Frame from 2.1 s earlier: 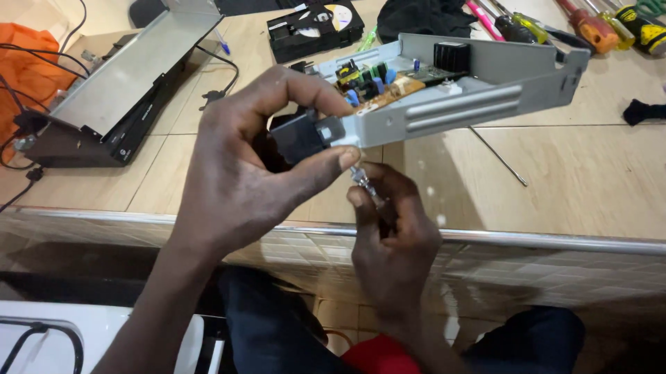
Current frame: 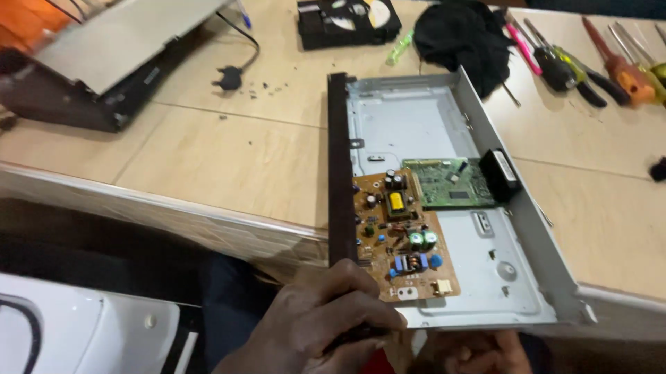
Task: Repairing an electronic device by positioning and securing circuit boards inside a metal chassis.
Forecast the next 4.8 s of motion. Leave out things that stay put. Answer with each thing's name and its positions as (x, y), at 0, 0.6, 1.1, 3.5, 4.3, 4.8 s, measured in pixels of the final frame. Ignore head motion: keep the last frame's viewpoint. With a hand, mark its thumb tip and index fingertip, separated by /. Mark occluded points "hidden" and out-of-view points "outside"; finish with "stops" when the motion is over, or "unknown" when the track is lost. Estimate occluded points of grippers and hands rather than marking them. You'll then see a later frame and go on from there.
gray metal chassis with black front panel: (437, 197) (419, 199) (417, 199) (421, 191) (421, 196) (414, 193)
brown circuit board: (401, 237) (386, 242) (385, 245) (399, 244) (401, 238) (408, 247)
clear-handled screwdriver: hidden (500, 343) (499, 345) (461, 248) (462, 236) (470, 244)
left hand: (387, 338)/(400, 319) (364, 335)/(373, 321) (356, 323)/(357, 324) (365, 337)/(349, 346) (318, 317)/(331, 315) (368, 330)/(352, 345)
right hand: (492, 312)/(466, 294) (460, 305)/(419, 342) (461, 304)/(421, 372) (397, 237)/(394, 204) (445, 247)/(432, 220) (448, 256)/(440, 230)

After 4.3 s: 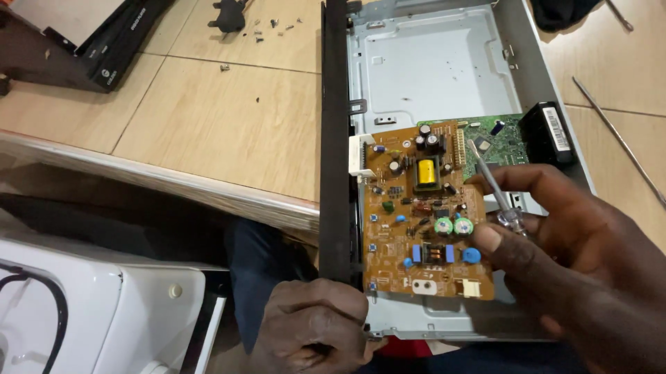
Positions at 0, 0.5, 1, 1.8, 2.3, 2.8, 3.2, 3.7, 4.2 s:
gray metal chassis with black front panel: (453, 156) (445, 158) (448, 158) (453, 160) (459, 162) (462, 157) (468, 164) (473, 163) (466, 164)
brown circuit board: (425, 213) (432, 223) (417, 218) (415, 223) (420, 225) (420, 218) (420, 225) (417, 222) (414, 220)
clear-handled screwdriver: (507, 213) (517, 223) (497, 221) (497, 231) (500, 229) (492, 222) (491, 223) (497, 224) (468, 234)
left hand: (324, 299)/(340, 296) (376, 338)/(357, 353) (375, 340)/(362, 350) (382, 337)/(357, 350) (380, 346)/(365, 350) (385, 336)/(362, 345) (378, 340)/(363, 340) (395, 339)/(362, 349) (397, 342)/(362, 359)
right hand: (483, 228)/(466, 190) (486, 239)/(476, 203) (468, 233)/(463, 201) (461, 250)/(456, 181) (464, 247)/(446, 198) (459, 237)/(447, 211) (458, 238)/(442, 216) (463, 238)/(456, 201) (424, 280)/(446, 200)

